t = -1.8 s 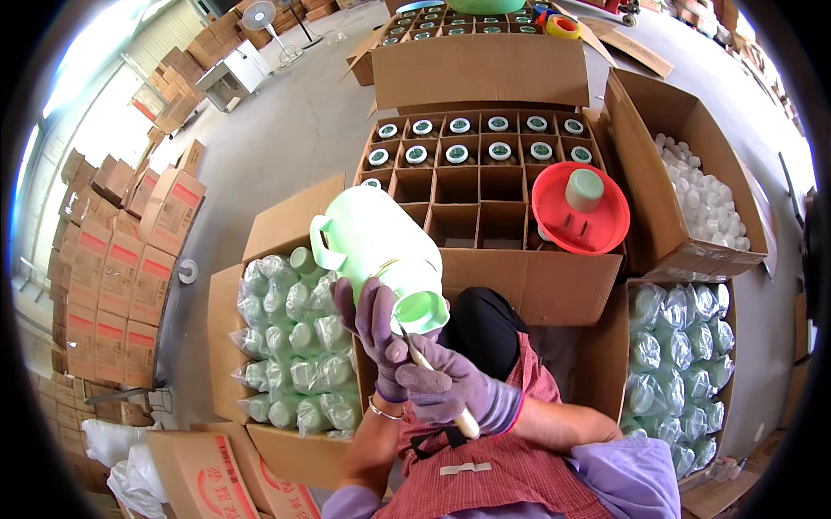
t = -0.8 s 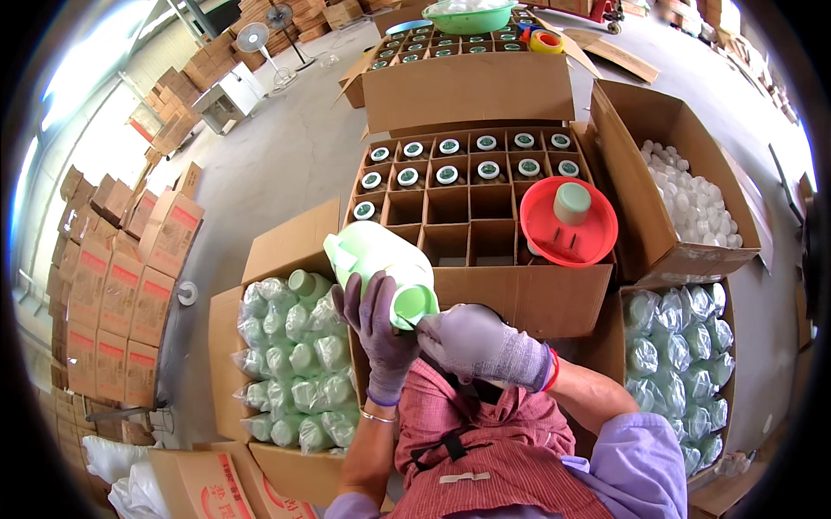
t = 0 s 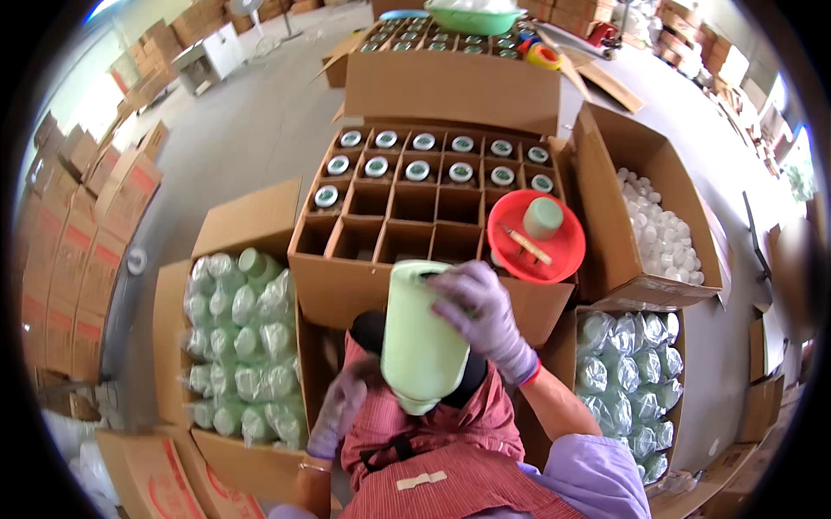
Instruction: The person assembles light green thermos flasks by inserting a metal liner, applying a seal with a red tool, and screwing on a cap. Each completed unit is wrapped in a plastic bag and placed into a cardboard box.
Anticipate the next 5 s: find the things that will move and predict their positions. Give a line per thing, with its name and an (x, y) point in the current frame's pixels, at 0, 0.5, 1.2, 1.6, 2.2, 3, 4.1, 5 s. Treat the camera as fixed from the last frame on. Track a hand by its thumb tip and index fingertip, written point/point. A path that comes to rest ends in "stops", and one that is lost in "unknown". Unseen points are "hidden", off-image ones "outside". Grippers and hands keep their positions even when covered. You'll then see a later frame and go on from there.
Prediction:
light green thermos flask: (423, 337) (417, 396) (416, 399) (413, 385) (413, 385) (413, 385) (359, 398) (401, 357)
green thermos base with black center: (423, 269) (405, 364) (400, 338) (371, 279) (445, 214) stops
shiny silver thermos liner: (326, 199) (326, 199) (326, 199) (326, 199) (326, 199) (347, 246) (383, 396) (387, 328)
left hand: (358, 377)/(368, 350) (367, 348)/(375, 330) (386, 369)/(396, 324) (367, 310)/(370, 280) (388, 284)/(393, 268) (308, 263)/(346, 241) (330, 404)/(349, 387) (392, 336)/(386, 320)
right hand: (431, 313)/(433, 287) (437, 378)/(427, 353) (418, 361)/(416, 300) (383, 303)/(381, 254) (355, 210)/(353, 191) (354, 256)/(345, 209) (384, 438)/(357, 374) (442, 403)/(448, 383)

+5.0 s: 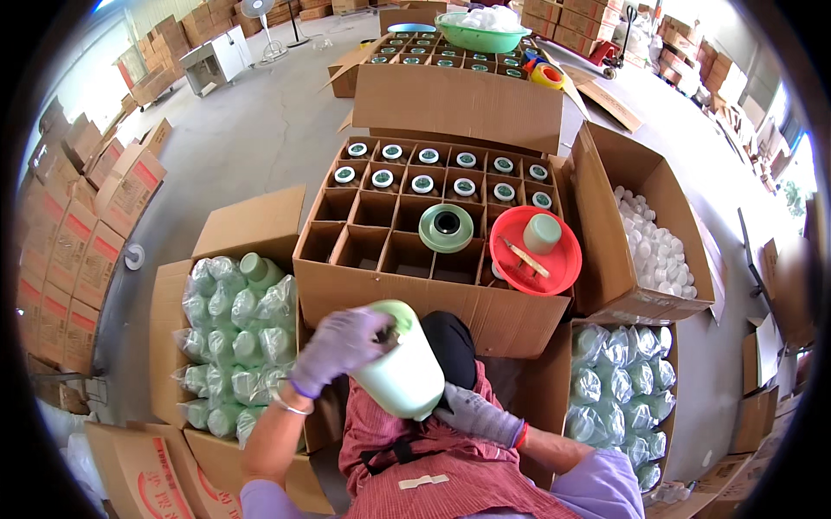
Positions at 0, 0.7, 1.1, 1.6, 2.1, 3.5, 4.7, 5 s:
light green thermos flask: (400, 363) (417, 397) (417, 397) (422, 413) (461, 413) (442, 355) (379, 356) (372, 359)
green thermos base with black center: (445, 227) (393, 260) (402, 310) (415, 375) (501, 387) (500, 350) (421, 338) (397, 340)
shiny silver thermos liner: (387, 335) (412, 375) (412, 375) hidden hidden hidden hidden hidden
left hand: (393, 342)/(386, 327) (372, 276)/(395, 267) (404, 349)/(399, 304) (410, 390)/(415, 362) (423, 391)/(431, 387) (414, 350)/(422, 333) (334, 339)/(341, 331) (324, 340)/(332, 341)
right hand: (439, 410)/(444, 391) (411, 278)/(399, 240) (422, 296)/(416, 312) (400, 351)/(390, 342) (501, 393)/(520, 383) (503, 310)/(485, 293) (491, 291)/(489, 278) (520, 273)/(523, 266)

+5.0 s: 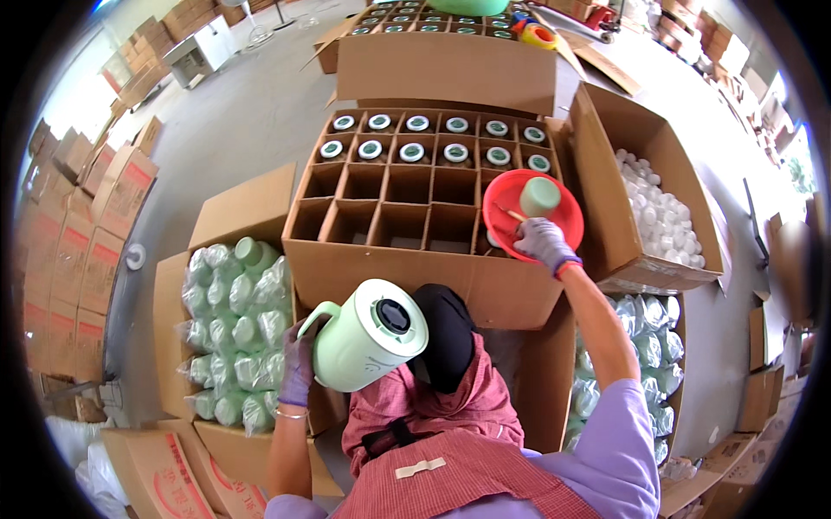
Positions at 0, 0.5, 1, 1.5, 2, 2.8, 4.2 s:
light green thermos flask: (366, 337) (362, 343) (361, 354) (364, 346) (369, 354) (369, 334) (369, 301)
green thermos base with black center: (391, 317) (387, 327) (394, 344) (395, 335) (405, 348) (402, 311) hidden
red-handled pronged tool: (525, 234) (460, 310) (421, 360) (432, 349) (434, 375) (497, 238) (533, 240)
left hand: (316, 321)/(325, 321) (331, 313)/(339, 322) (330, 317)/(342, 324) (320, 322)/(328, 319) (340, 331)/(337, 316) (314, 332)/(315, 322) (351, 342)/(358, 331)
right hand: (519, 240)/(522, 233) (458, 316)/(444, 303) (420, 351)/(413, 343) (426, 337)/(421, 333) (428, 358)/(418, 352) (489, 250)/(495, 249) (632, 208)/(636, 203)

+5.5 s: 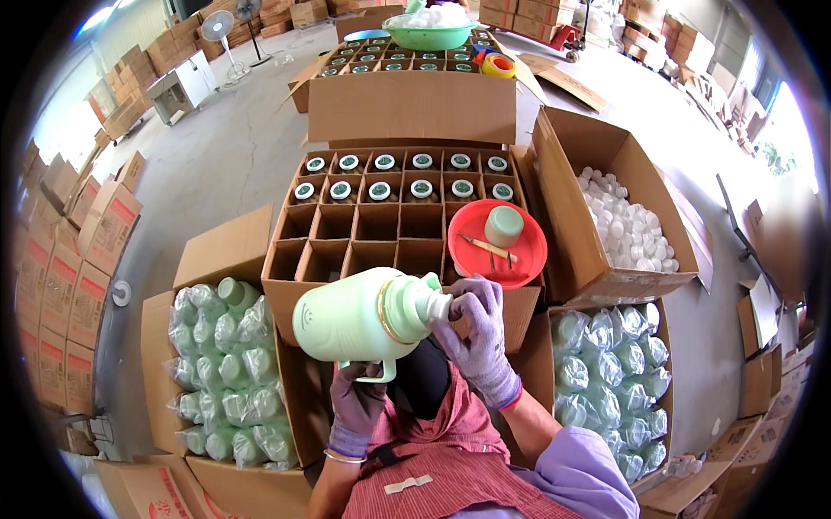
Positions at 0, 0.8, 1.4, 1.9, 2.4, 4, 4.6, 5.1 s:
light green thermos flask: (364, 317) (362, 311) (342, 308) (347, 340) (377, 405) (375, 418) stops
white plastic stopper: (438, 308) (439, 301) (391, 287) hidden hidden hidden hidden hidden
light green cup cap: (504, 226) (504, 226) (455, 215) (402, 283) (341, 362) (294, 393) stops
clear plastic bag: hidden hidden (195, 299) (195, 299) (195, 299) (250, 311) (359, 365) (387, 395)
left hand: (355, 366)/(359, 353) (361, 358)/(366, 341) (331, 354)/(335, 347) (348, 365)/(337, 339) (260, 341)/(261, 329) (280, 333)/(260, 319) (337, 434)/(337, 417) (369, 475)/(370, 456)
right hand: (429, 323)/(455, 314) (420, 306)/(422, 273) (465, 244)/(472, 198) (426, 273)/(398, 268) (377, 338)/(375, 337) (320, 303)/(325, 297) (448, 446)/(443, 437) (461, 454)/(447, 448)

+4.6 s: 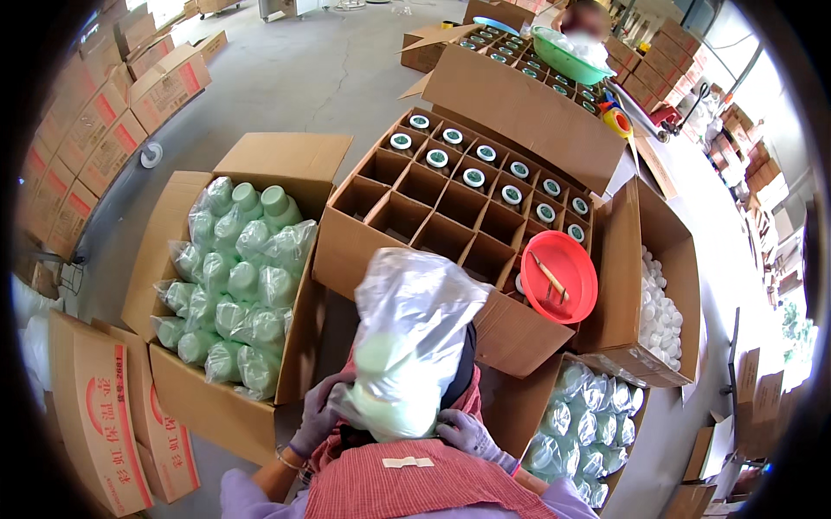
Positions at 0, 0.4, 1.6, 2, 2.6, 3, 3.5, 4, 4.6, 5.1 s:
light green thermos flask: (393, 393) (393, 393) (300, 193) (279, 273) (279, 273) hidden hidden hidden hidden hidden
light green thermos flask: (280, 209) (280, 209) (280, 209) (280, 209) (272, 193) (315, 222) (408, 389) (421, 395) (413, 382) (423, 354)
light green cup cap: (383, 359) (383, 359) (292, 171) hidden hidden hidden hidden hidden hidden hidden
light green cup cap: (274, 200) (274, 200) (274, 200) (274, 200) (268, 177) (306, 160) (403, 343) (574, 260) (503, 216) (503, 216)
clear plastic bag: (409, 335) (411, 372) (293, 185) (280, 264) (280, 264) hidden hidden hidden hidden hidden
red plastic basin: (558, 276) (558, 276) (558, 276) (558, 276) (558, 276) (558, 276) (558, 276) (558, 276) (556, 274) (486, 230)
left hand: (344, 391)/(350, 374) (352, 441)/(360, 422) (293, 229)/(293, 229) (269, 208)/(269, 210) (254, 212)/(249, 206) (289, 195)/(298, 180) (360, 293)/(385, 289) (381, 378)/(389, 323) (406, 366)/(407, 335) (391, 373)/(395, 304)
right hand: (440, 440)/(439, 430) (444, 452)/(433, 441) (340, 236)/(333, 206) (340, 231)/(333, 205) (336, 232)/(330, 206) (347, 203)/(376, 135) (394, 381)/(395, 333) (552, 262)/(574, 253) (515, 287)/(520, 277) (470, 278)/(474, 261)

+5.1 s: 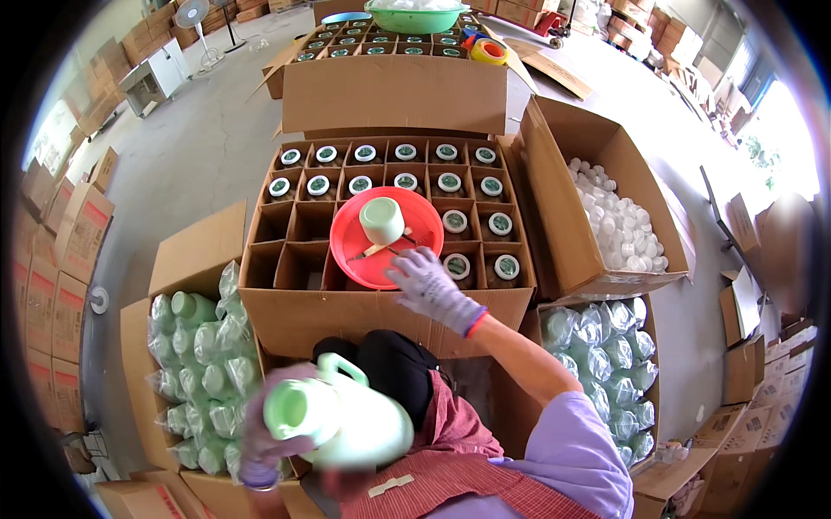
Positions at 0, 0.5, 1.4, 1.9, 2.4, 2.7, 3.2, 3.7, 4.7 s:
light green thermos flask: (344, 418) (306, 385) (302, 368) (305, 379) (301, 377) (295, 372) (329, 348) (384, 418) (384, 418)
wooden-handled knife: (378, 247) (369, 252) (394, 381) (415, 434) (364, 459) (379, 460) (375, 258) stops
green thermos base with black center: hidden hidden hidden hidden hidden hidden (368, 284) (380, 383) (336, 339)
left hand: (327, 444)/(308, 374) (347, 411)/(310, 367) (366, 389)/(355, 358) (367, 402)/(339, 380) (335, 404)/(313, 388) (336, 388)/(286, 372) (289, 415)/(286, 383) (302, 386)/(318, 369) (319, 360)/(334, 342)
right hand: (396, 291)/(391, 272) (376, 251)/(376, 247) (407, 379)/(406, 370) (380, 426)/(381, 439) (341, 419)/(333, 431) (350, 429)/(343, 445) (373, 322)/(363, 285) (430, 370)/(428, 350) (370, 353)/(366, 311)

